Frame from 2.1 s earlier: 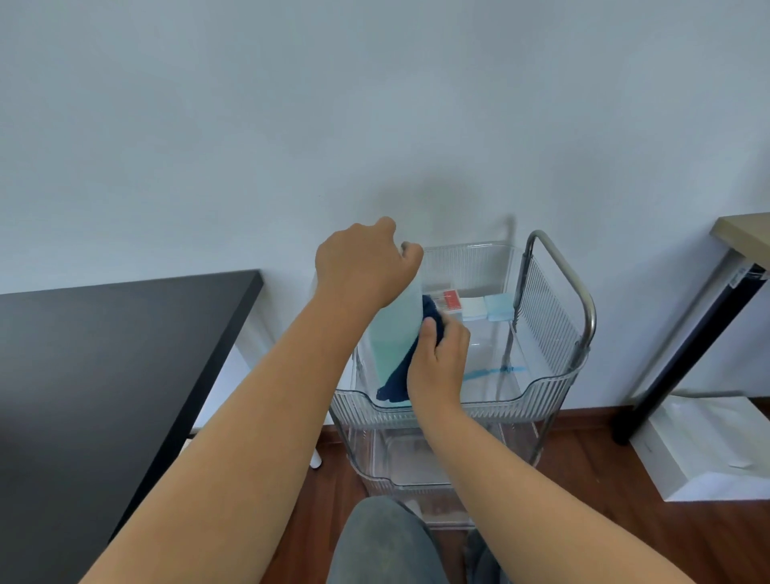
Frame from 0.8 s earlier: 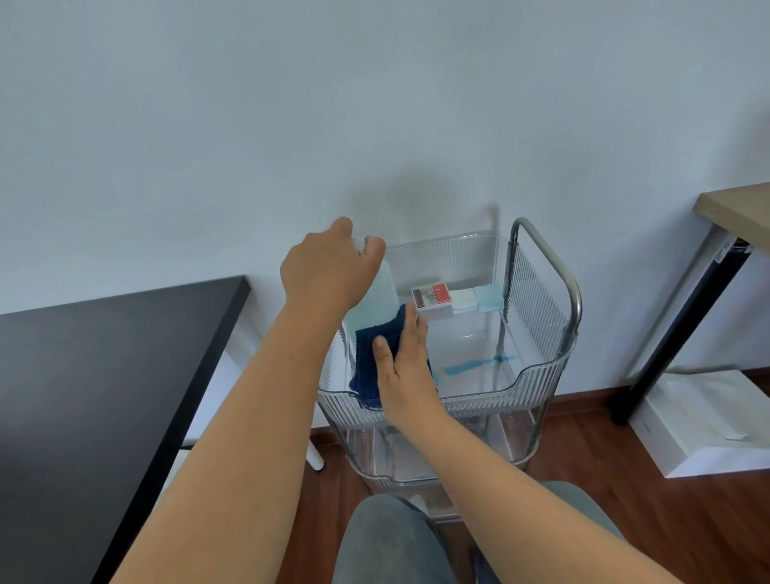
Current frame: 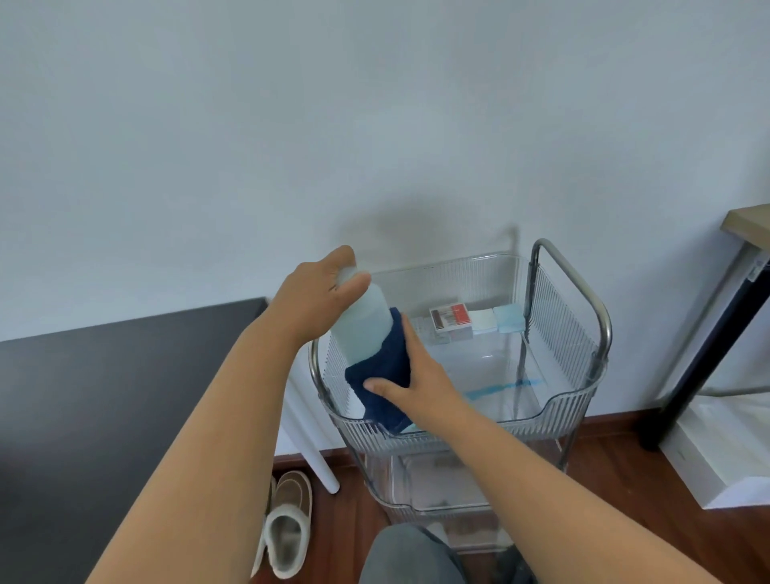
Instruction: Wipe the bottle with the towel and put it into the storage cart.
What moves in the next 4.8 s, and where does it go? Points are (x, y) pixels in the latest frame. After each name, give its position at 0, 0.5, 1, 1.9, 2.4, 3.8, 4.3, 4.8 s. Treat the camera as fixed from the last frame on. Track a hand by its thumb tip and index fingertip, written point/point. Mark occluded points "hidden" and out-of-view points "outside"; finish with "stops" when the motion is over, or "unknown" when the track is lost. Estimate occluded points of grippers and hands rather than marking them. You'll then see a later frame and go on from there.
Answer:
translucent bottle of green liquid: (371, 342) (370, 335) (384, 342) (390, 353) (391, 356) (388, 354) (377, 328) (350, 288)
dark blue towel: (383, 371) (376, 358) (395, 384) (401, 393) (404, 387) (402, 390) (408, 375) (413, 369)
left hand: (364, 274)/(348, 285) (371, 276)/(358, 289) (414, 312)/(357, 266) (418, 314)/(358, 281) (402, 345)/(388, 283) (377, 290)/(361, 276) (397, 315)/(365, 291) (343, 256)/(342, 239)
right hand: (365, 381)/(396, 312) (354, 374)/(399, 299) (360, 399)/(395, 325) (375, 405)/(391, 343) (378, 398)/(397, 335) (370, 390)/(394, 330) (374, 396)/(405, 308) (380, 394)/(413, 302)

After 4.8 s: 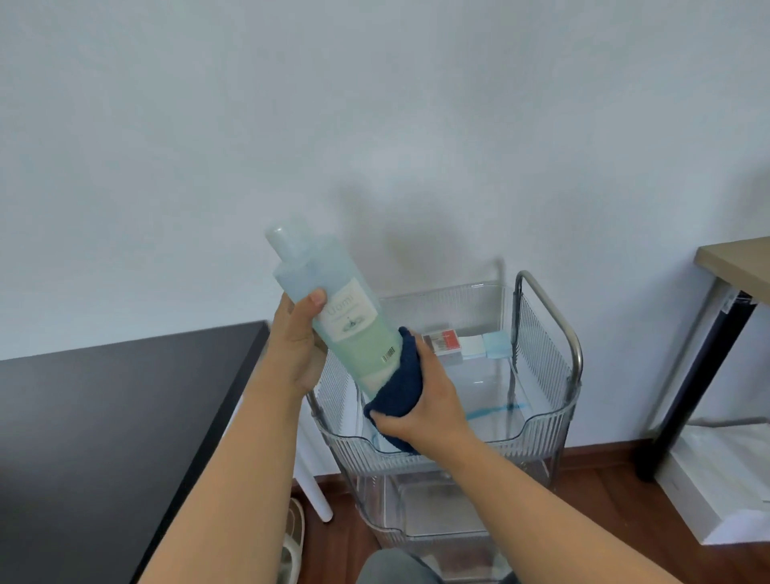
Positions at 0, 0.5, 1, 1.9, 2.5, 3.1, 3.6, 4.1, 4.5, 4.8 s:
translucent bottle of green liquid: (343, 313) (319, 299) (322, 298) (318, 296) (323, 288) (329, 302) (331, 304) (379, 292) (464, 313) (485, 307)
dark blue towel: (399, 389) (408, 358) (400, 368) (397, 367) (378, 379) (391, 371) (414, 356) (478, 363) (541, 336) (530, 346)
left hand: (335, 286)/(338, 269) (377, 337)/(364, 300) (398, 322)/(357, 313) (379, 333)/(358, 314) (370, 311)/(349, 309) (349, 318)/(354, 301) (366, 328)/(352, 307) (417, 314)/(382, 298) (492, 346)/(452, 322) (510, 336)/(480, 323)
right hand: (368, 413)/(401, 327) (383, 390)/(410, 304) (380, 396)/(409, 321) (381, 397)/(404, 312) (368, 403)/(381, 324) (408, 378)/(375, 322) (388, 325)/(388, 306) (453, 317)/(459, 338) (520, 290)/(518, 300) (507, 307)/(510, 318)

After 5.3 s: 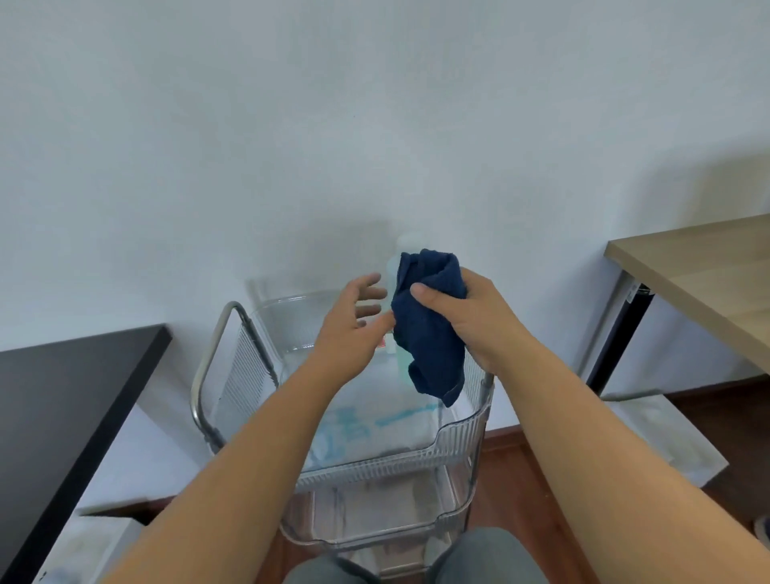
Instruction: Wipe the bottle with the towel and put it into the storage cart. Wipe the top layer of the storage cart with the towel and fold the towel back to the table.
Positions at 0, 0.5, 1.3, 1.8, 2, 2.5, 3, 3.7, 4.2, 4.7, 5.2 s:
dark blue towel: (431, 325) (375, 369) (337, 385) (375, 394) (383, 431) (384, 420) (398, 416) (344, 405) (292, 431) (352, 417) (301, 447)
left hand: (395, 310)/(383, 278) (363, 351)/(362, 318) (318, 344)/(323, 345) (343, 410)/(354, 402) (326, 424)/(352, 411) (242, 359)/(248, 341) (226, 370)/(255, 342) (228, 374)/(258, 347) (223, 372)/(256, 346) stops
right hand: (413, 286)/(414, 278) (370, 321)/(362, 309) (373, 375)/(369, 371) (417, 396)/(399, 393) (398, 401)/(396, 402) (354, 450)/(398, 405) (365, 441)/(405, 418) (364, 421)/(362, 412) (309, 445)/(303, 440) (378, 435)/(371, 418) (273, 489)/(296, 461)

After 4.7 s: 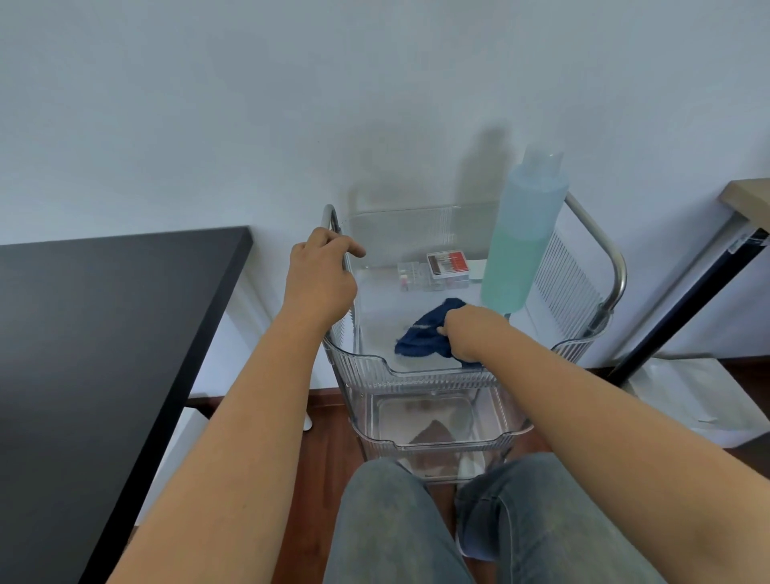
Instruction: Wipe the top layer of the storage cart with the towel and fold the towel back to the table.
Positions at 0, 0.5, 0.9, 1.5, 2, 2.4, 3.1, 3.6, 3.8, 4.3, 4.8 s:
dark blue towel: (436, 334) (391, 353) (476, 340) (482, 340) (476, 338) (413, 346) (390, 336) (393, 327) (383, 334) (432, 359) (478, 370)
left hand: (330, 270)/(360, 249) (329, 271)/(360, 252) (329, 271)/(359, 252) (332, 271)/(361, 252) (334, 273)/(363, 254) (334, 273)/(363, 254) (333, 271)/(362, 252) (323, 273)/(322, 215) (320, 277)/(317, 225) (319, 280)/(317, 225) (321, 287)/(317, 229)
right hand: (464, 351)/(453, 337) (370, 386)/(382, 367) (488, 351)/(489, 346) (474, 353)/(480, 331) (445, 355)/(482, 337) (389, 348)/(401, 327) (384, 350)/(353, 332) (394, 329)/(381, 307) (378, 336)/(361, 317) (403, 361)/(411, 359) (458, 350)/(463, 367)

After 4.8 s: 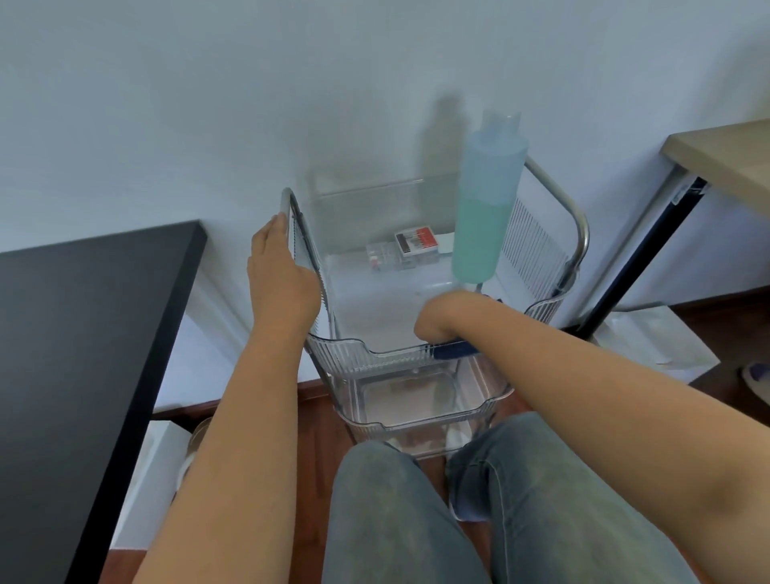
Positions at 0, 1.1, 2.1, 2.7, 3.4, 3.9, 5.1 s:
dark blue towel: (455, 341) (371, 302) (468, 309) (383, 346) (391, 338) (402, 323) outside
left hand: (285, 275)/(274, 215) (292, 279)/(280, 212) (292, 286)/(282, 214) (296, 283)/(287, 216) (352, 335)/(341, 322) (356, 298)/(361, 296) outside
right hand: (433, 324)/(440, 340) (356, 335)/(337, 308) (462, 327)/(457, 291) (375, 343)/(372, 346) (395, 336)/(403, 308) (433, 312)/(429, 302) outside

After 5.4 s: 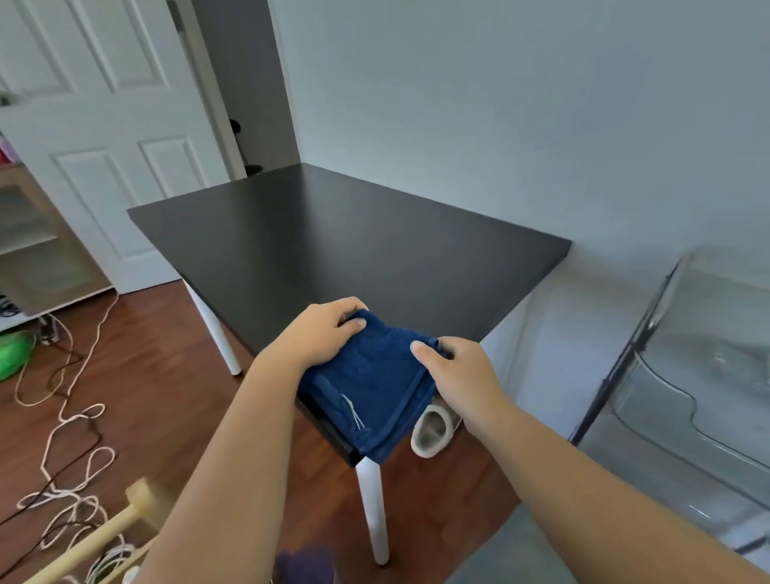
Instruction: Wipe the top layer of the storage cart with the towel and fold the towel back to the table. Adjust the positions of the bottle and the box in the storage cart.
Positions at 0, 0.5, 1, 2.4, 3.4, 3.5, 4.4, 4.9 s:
translucent bottle of green liquid: outside outside outside outside outside outside (726, 291) (730, 290)
dark blue towel: (372, 383) (375, 362) (373, 356) hidden hidden hidden hidden hidden
left hand: (362, 319)/(371, 320) (374, 318)/(376, 291) (360, 344)/(364, 315) outside outside outside (751, 284)/(743, 223) (757, 285)/(745, 223)
right hand: (416, 344)/(438, 373) (395, 339)/(404, 306) (387, 361)/(395, 326) outside outside outside (759, 268)/outside (761, 263)/outside

